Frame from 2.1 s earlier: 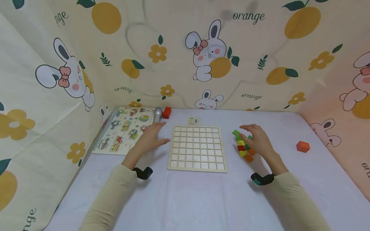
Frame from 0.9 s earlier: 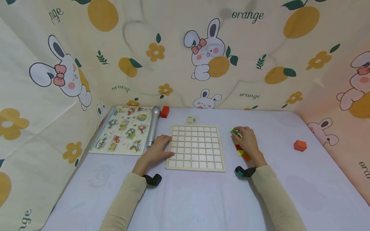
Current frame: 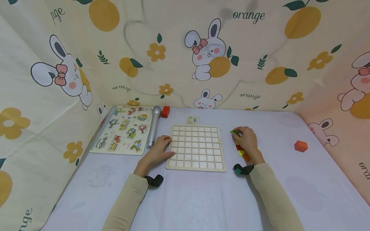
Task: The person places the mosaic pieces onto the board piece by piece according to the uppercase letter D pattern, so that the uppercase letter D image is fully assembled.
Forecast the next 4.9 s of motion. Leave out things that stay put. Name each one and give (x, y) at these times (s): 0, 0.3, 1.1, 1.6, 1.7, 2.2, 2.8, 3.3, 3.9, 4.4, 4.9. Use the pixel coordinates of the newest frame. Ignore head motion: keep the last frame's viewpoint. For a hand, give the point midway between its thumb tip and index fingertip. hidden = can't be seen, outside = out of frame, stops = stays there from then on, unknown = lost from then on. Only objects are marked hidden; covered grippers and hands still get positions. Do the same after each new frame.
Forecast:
light green square tile: (233, 132) (230, 131) (195, 131) (184, 135) (184, 135) stops
right hand: (236, 133) (233, 130) (199, 131) (188, 134) (188, 134) (187, 134) (187, 134) (186, 134) (186, 134) (207, 129) (239, 130)

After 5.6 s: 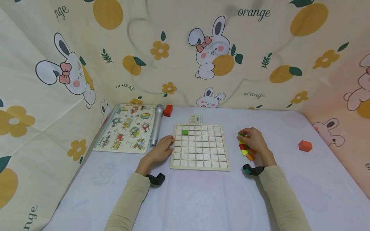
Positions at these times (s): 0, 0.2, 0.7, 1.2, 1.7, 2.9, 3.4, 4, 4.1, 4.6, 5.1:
light green square tile: (241, 135) (241, 135) (241, 134) (241, 133) (222, 129) (193, 133) stops
right hand: (242, 135) (242, 135) (243, 134) (244, 134) (226, 128) (198, 133) (196, 133) (196, 133) (196, 133) (204, 131) (238, 133)

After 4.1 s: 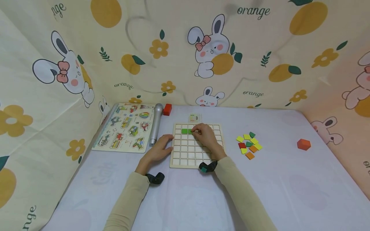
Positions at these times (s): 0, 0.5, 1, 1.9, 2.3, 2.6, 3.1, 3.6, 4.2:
yellow mosaic tile: (247, 137) (247, 137) (246, 136) (246, 136) (238, 132) (221, 129) (201, 132) (198, 132) (197, 132)
right hand: (196, 132) (203, 130) (238, 132) (250, 136) (240, 132) (224, 129) (205, 131) (201, 132) (201, 132)

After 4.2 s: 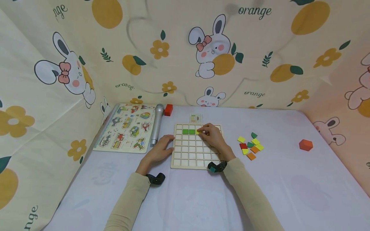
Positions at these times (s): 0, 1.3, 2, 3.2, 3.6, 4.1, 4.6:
dark green quarter-circle tile: (254, 135) (254, 135) (252, 133) (209, 136) (206, 137) stops
right hand: (202, 133) (261, 131) (257, 134) (213, 134) (209, 135) (208, 136) (217, 135)

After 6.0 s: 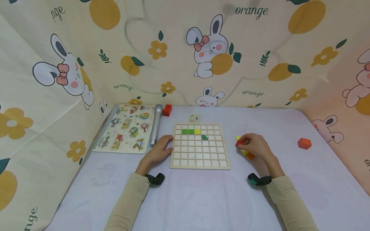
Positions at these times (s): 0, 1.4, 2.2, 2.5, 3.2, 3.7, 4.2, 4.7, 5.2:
red square tile: (240, 142) (205, 143) stops
dark green quarter-circle tile: (250, 144) (250, 144) (249, 144) (249, 144) (248, 142) (247, 144) (229, 142) (207, 148) (206, 149)
right hand: (242, 144) (208, 143) (244, 139) (253, 144) (249, 144) (248, 146) (231, 144) (209, 150) (209, 151)

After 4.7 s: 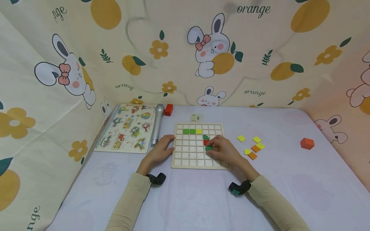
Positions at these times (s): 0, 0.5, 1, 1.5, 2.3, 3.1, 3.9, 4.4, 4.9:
yellow quarter-circle tile: (247, 151) (247, 151) (247, 151) (247, 152) (246, 152) (214, 151) (200, 156) stops
right hand: (211, 150) (210, 151) (210, 149) (234, 144) (248, 153) (217, 153) (204, 156) (204, 155) (223, 141)

